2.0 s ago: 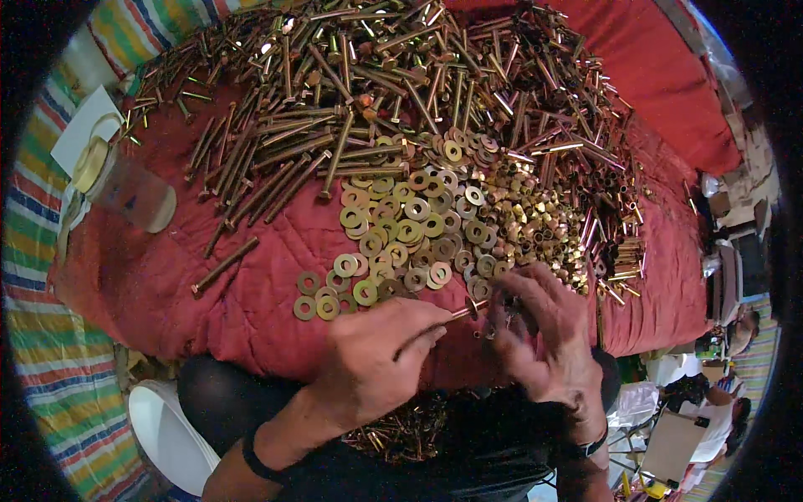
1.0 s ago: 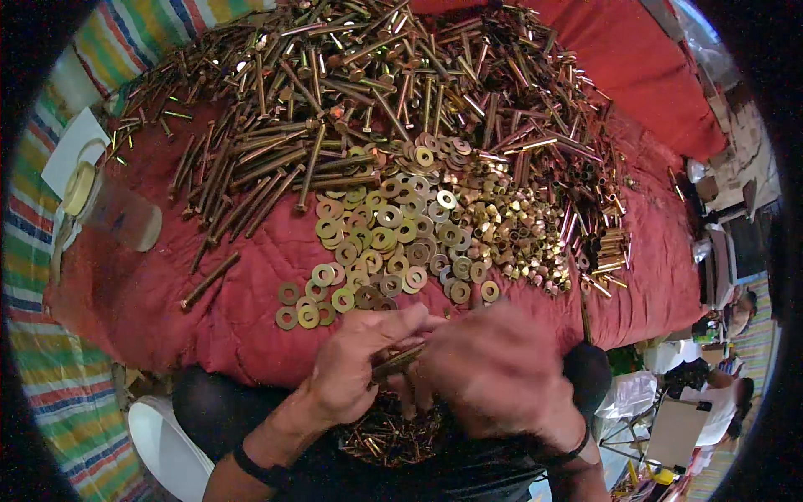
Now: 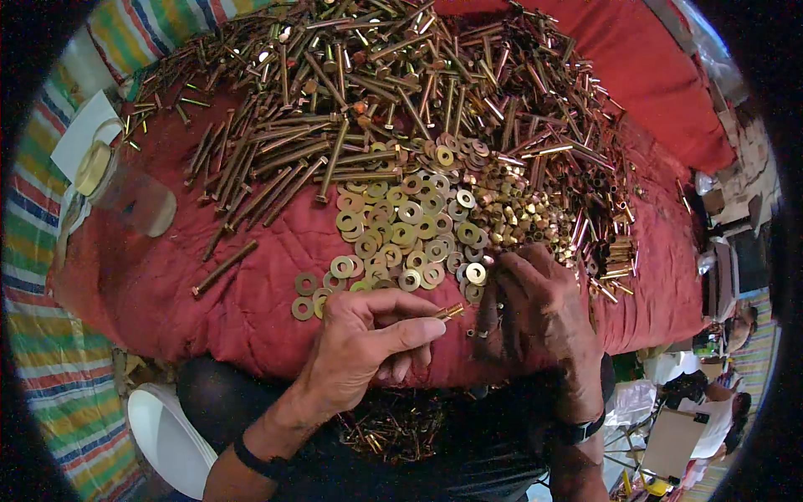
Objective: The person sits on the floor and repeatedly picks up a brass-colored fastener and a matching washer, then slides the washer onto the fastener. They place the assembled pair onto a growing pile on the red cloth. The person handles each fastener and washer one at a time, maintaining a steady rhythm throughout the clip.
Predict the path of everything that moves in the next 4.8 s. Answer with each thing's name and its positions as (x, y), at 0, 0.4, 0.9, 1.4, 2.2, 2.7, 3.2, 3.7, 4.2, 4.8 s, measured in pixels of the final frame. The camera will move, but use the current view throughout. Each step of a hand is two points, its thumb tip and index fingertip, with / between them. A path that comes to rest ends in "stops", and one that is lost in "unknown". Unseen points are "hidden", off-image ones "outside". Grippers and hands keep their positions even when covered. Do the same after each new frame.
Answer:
long brass hex bolt: (424, 326) (424, 325) (415, 351) (429, 347) (427, 340) (429, 340) (430, 385) hidden hidden hidden
long brass hex bolt: (226, 269) (226, 269) (226, 269) (226, 269) (226, 269) (226, 269) (226, 269) (239, 256) (236, 251) (387, 291)
small brass cone nut: hidden hidden (463, 340) (480, 337) (477, 333) (475, 333) (462, 398) hidden hidden hidden
left hand: (435, 326)/(438, 317) (435, 322)/(439, 322) (431, 340)/(438, 352) (448, 350)/(445, 339) (443, 348)/(441, 342) (442, 344)/(442, 347) (422, 341)/(423, 337) (225, 274)/(224, 236) (224, 264)/(220, 250) (385, 282)/(395, 292)
right hand: (509, 285)/(505, 266) (511, 286)/(510, 270) (477, 351)/(475, 328) (476, 336)/(482, 318) (478, 347)/(484, 317) (467, 352)/(475, 321) (547, 261)/(551, 261) (590, 232)/(584, 211) (589, 206)/(585, 194) (496, 282)/(491, 259)

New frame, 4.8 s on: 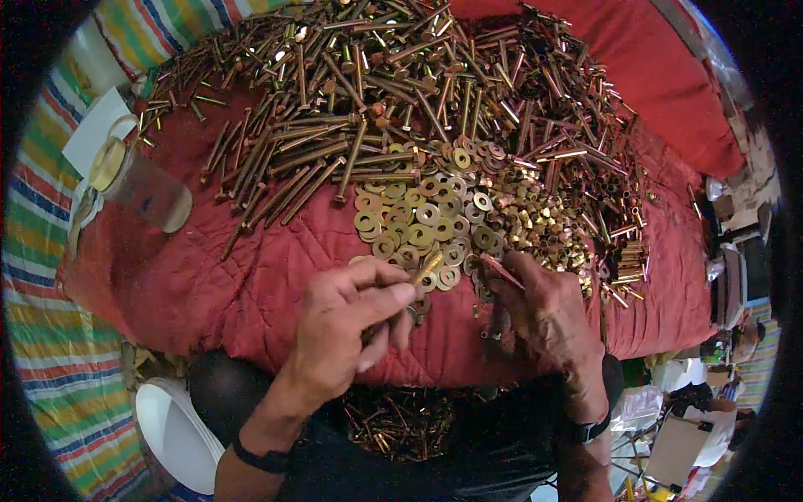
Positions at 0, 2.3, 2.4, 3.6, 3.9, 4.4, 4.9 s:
long brass hex bolt: (404, 291) (454, 325) (455, 325) (437, 322) (434, 323) (439, 347) (447, 342)
copper-colored metal sleeve: (502, 271) (526, 277) (525, 277) hidden hidden hidden hidden
small brass cone nut: hidden hidden hidden hidden (512, 292) (488, 340) (494, 333)
left hand: (403, 282)/(412, 292) (450, 325)/(454, 323) (446, 322)/(453, 320) (444, 320)/(454, 312) (449, 319)/(452, 313) (448, 344)/(453, 352) (460, 347)/(458, 337)
right hand: (510, 285)/(505, 261) (518, 274)/(536, 223) (519, 275)/(532, 225) (530, 281)/(532, 264) (518, 309)/(513, 285) (496, 355)/(490, 324) (496, 332)/(500, 314)

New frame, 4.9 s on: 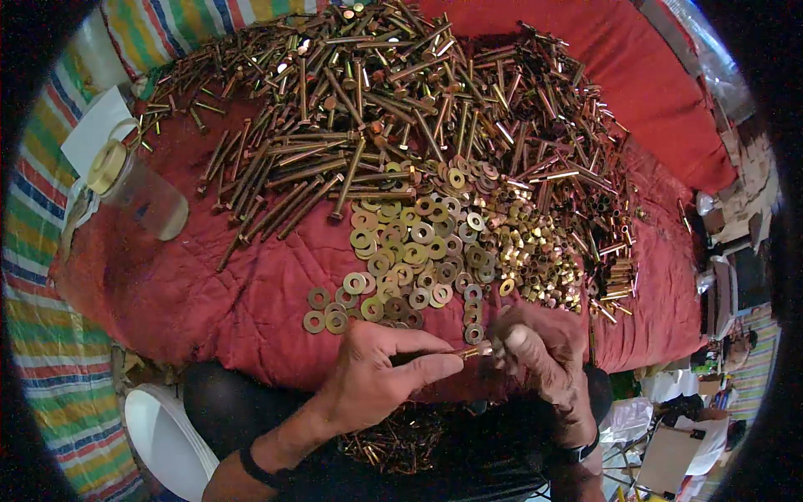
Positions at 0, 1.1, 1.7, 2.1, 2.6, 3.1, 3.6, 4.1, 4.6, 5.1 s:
long brass hex bolt: (439, 358) (436, 357) (438, 359) (439, 364) (429, 377) hidden hidden hidden hidden hidden
long brass hex bolt: (231, 248) (231, 248) (231, 248) (231, 248) (231, 248) (231, 248) (240, 237) (250, 225) (407, 292) (447, 320)
small brass cone nut: (486, 349) (483, 354) (481, 357) (476, 364) (470, 380) hidden hidden hidden hidden hidden
left hand: (453, 362)/(450, 353) (452, 366)/(452, 365) (453, 361)/(455, 364) (455, 366)/(457, 368) (441, 382)/(448, 375) (389, 339)/(395, 321) (246, 259)/(241, 220) (240, 232)/(239, 218) (392, 285)/(400, 273) (441, 329)/(434, 320)
right hand: (488, 348)/(491, 331) (482, 370)/(486, 331) (479, 377)/(483, 331) (472, 375)/(490, 356) (624, 287)/(542, 335) (579, 262)/(583, 254) (584, 241)/(592, 224) (533, 313)/(530, 300) (493, 328)/(494, 309) (499, 311)/(497, 304)

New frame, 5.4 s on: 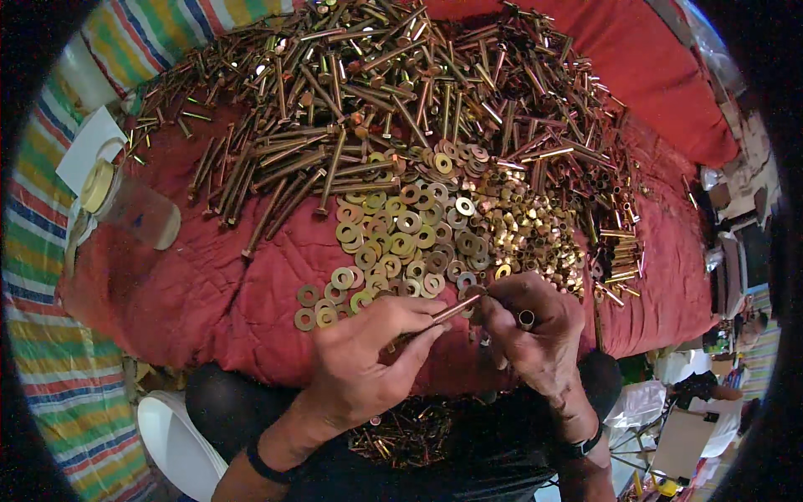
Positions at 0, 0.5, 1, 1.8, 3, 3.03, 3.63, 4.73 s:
long brass hex bolt: (434, 323) (423, 324) (422, 352) (428, 341) (412, 341) (412, 341) (422, 352) (423, 352)
flat brass washer: (476, 296) (438, 322) (419, 351) hidden hidden hidden hidden hidden
copper-colored metal sleeve: (526, 320) (492, 331) (451, 343) hidden hidden hidden hidden hidden
small brass cone nut: hidden hidden hidden hidden (474, 323) (473, 325) (471, 344) (467, 347)
left hand: (437, 332)/(431, 322) (419, 331)/(409, 321) (406, 318)/(413, 335) (441, 332)/(449, 323) (428, 329)/(435, 333) (427, 330)/(434, 336) (441, 352)/(441, 347) (440, 355)/(441, 356)
right hand: (483, 322)/(488, 292) (508, 330)/(493, 288) (484, 372)/(476, 325) (535, 273)/(539, 256) (477, 337)/(473, 305) (475, 340)/(473, 307) (472, 348)/(477, 335) (469, 364)/(468, 327)

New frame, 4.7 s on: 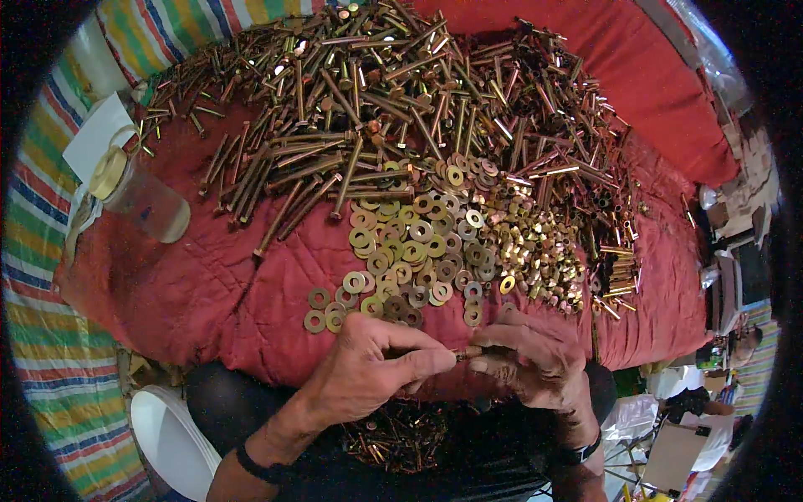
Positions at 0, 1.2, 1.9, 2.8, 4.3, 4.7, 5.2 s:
long brass hex bolt: (279, 220) (289, 219) (287, 199) (437, 332) (418, 347) (433, 337) (426, 330)
flat brass washer: hidden hidden hidden (480, 316) (384, 369) hidden hidden
copper-colored metal sleeve: hidden hidden hidden (516, 333) (420, 343) hidden hidden
left hand: (447, 360)/(447, 361) (304, 236)/(289, 213) (282, 212)/(275, 200) (438, 340)/(439, 322) (414, 310)/(436, 292) (435, 341)/(442, 326) (434, 335)/(439, 322)
right hand: (474, 370)/(474, 334) (589, 236)/(594, 214) (571, 255)/(562, 251) (487, 320)/(487, 317) (445, 351)/(440, 293) (527, 291)/(532, 274) (526, 307)/(534, 301)

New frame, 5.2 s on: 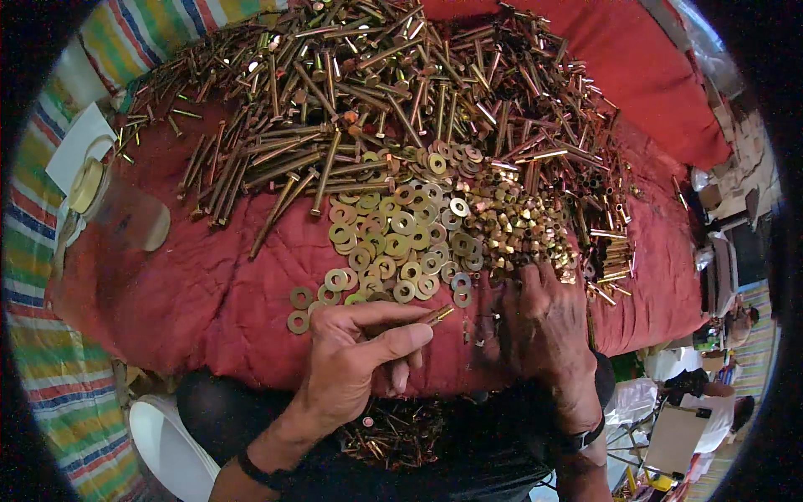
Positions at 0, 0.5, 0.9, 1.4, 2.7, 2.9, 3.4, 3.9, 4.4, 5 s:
long brass hex bolt: (412, 328) (414, 327) (411, 328) (412, 330) (413, 344) (412, 346) (420, 351) stops
small brass cone nut: hidden hidden hidden (486, 283) (476, 322) (467, 333) (470, 345) stops
left hand: (421, 332)/(426, 317) (422, 330)/(426, 316) (420, 333)/(427, 318) (424, 327)/(430, 319) (422, 337)/(428, 346) (424, 342)/(429, 353) (436, 362)/(431, 351) (433, 354)/(429, 343) (438, 360)/(438, 347) (436, 358)/(438, 349)
right hand: (517, 296)/(526, 289) (509, 295)/(513, 273) (507, 292)/(511, 266) (500, 283)/(483, 267) (477, 336)/(471, 304) (471, 351)/(469, 321) (470, 357)/(473, 329) (483, 341)/(481, 311) (473, 362)/(481, 325) (464, 368)/(471, 321)

